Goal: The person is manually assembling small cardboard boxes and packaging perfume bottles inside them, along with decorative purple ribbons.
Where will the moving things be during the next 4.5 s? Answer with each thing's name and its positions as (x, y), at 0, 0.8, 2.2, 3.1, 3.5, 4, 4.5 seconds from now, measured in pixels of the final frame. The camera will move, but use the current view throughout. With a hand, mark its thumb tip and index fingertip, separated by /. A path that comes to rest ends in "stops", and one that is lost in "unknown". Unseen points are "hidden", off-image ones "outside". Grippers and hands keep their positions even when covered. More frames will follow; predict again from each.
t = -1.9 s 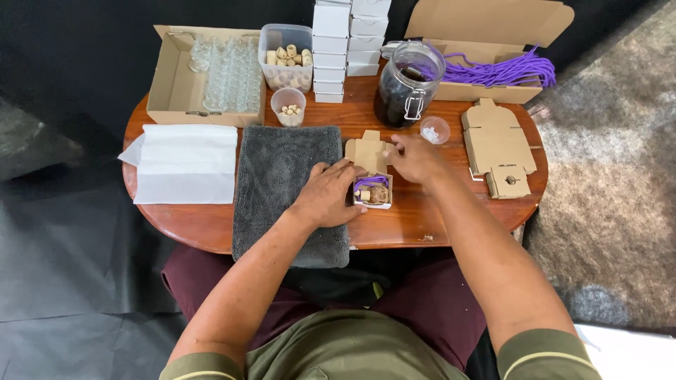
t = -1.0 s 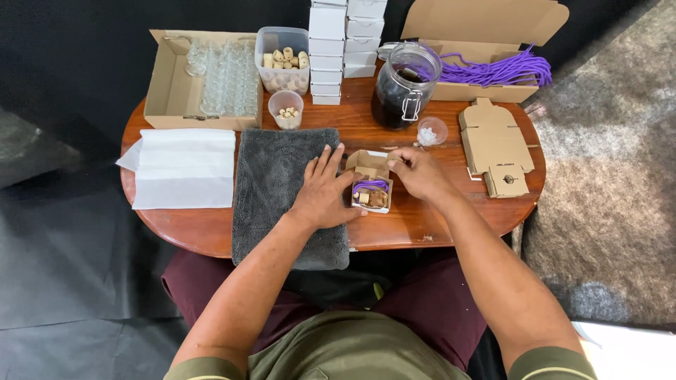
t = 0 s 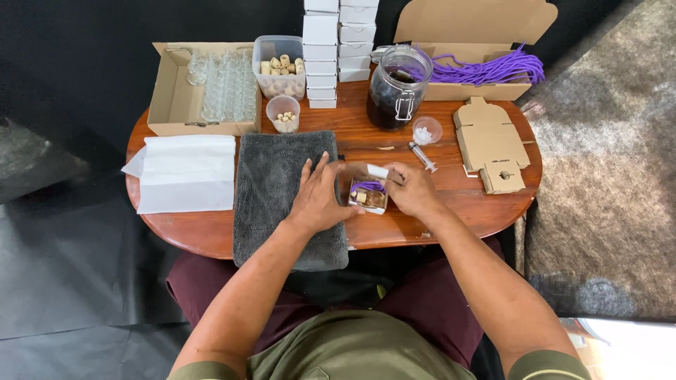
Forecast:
left hand: (360, 213)/(343, 170) (357, 209)/(350, 161) (350, 192)/(349, 162) (358, 206)/(349, 162) (357, 205)/(348, 158) (356, 203)/(351, 164) (349, 185)/(349, 164)
right hand: (387, 186)/(381, 173) (391, 187)/(387, 164) (380, 184)/(386, 169) (389, 167)/(386, 153) (386, 168)/(384, 157) (385, 177)/(384, 164) (385, 174)/(385, 163)

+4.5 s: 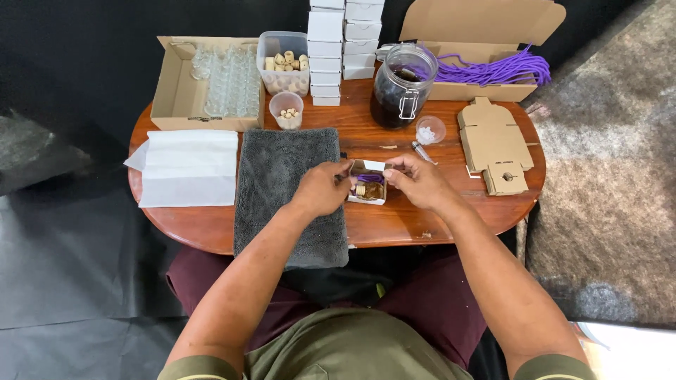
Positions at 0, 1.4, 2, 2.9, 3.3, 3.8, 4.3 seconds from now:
left hand: (350, 183)/(351, 162) (351, 202)/(352, 172) (361, 188)/(366, 161) (365, 182)/(365, 165) (365, 182)/(366, 167) (363, 183)/(366, 174) (365, 188)/(367, 175)
right hand: (387, 173)/(387, 162) (386, 194)/(383, 177) (390, 194)/(385, 167) (384, 185)/(378, 173) (383, 186)/(378, 176) stops

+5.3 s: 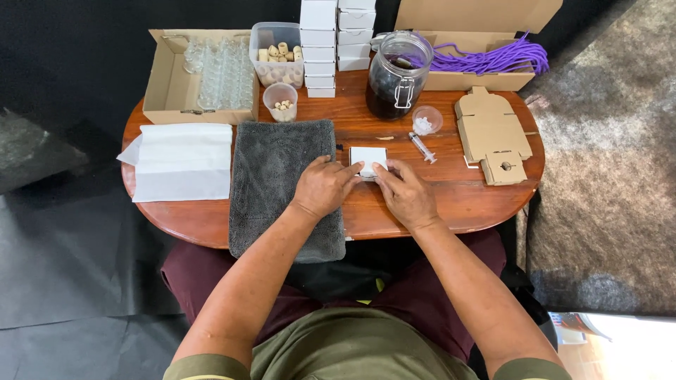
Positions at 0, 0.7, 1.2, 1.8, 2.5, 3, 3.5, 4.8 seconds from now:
left hand: (358, 178)/(360, 166) (359, 178)/(360, 169) (358, 177)/(361, 170) (357, 178)/(357, 169) (358, 164)/(347, 151) (371, 175)/(349, 146) (377, 172)/(350, 147) (362, 170)/(347, 150)
right hand: (382, 178)/(375, 168) (379, 177)/(372, 170) (377, 178)/(371, 171) (382, 171)/(382, 155) (385, 168)/(385, 150) (392, 161)/(388, 154) (389, 166)/(387, 151) (386, 182)/(390, 162)

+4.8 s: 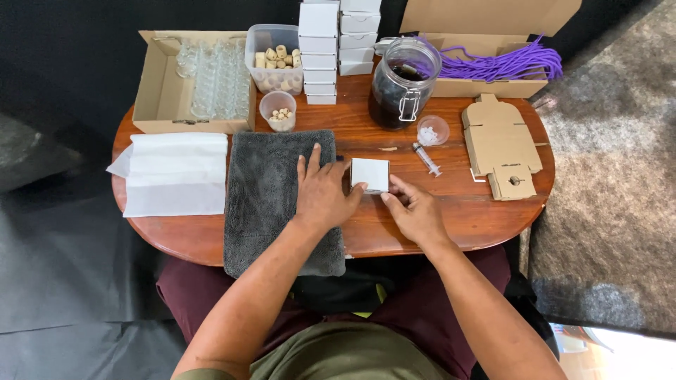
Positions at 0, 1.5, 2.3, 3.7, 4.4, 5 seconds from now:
small white cardboard box: (370, 175) (379, 180) (377, 182) (318, 20) (316, 11) (319, 9)
left hand: (362, 187)/(346, 164) (363, 174)/(365, 164) (372, 211)/(367, 176) (312, 51)/(311, 1) (312, 37)/(308, 2) (315, 37)/outside
right hand: (387, 197)/(391, 176) (390, 199)/(395, 176) (383, 203)/(384, 185) (378, 208)/(385, 186) stops

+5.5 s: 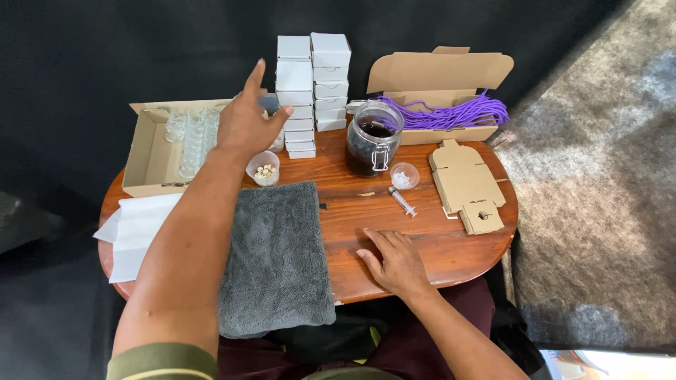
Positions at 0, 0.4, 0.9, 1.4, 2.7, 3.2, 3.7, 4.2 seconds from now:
small empty clear glass bottle: (174, 133) hidden hidden hidden (347, 208) (360, 219) stops
left hand: (287, 112)/(258, 62) (187, 149)/(185, 135) (167, 140)/(155, 120) (173, 140)/(166, 127) (348, 215)/(352, 206) (360, 224)/(366, 213) (360, 228)/(358, 217) (345, 224)/(352, 202)
right hand: (361, 253)/(365, 233) (358, 254)/(361, 234) (356, 254)/(362, 233) (354, 255)/(362, 232) (363, 251)/(367, 231) (366, 248)/(369, 231) (365, 249)/(370, 230) (362, 227)/(360, 211)

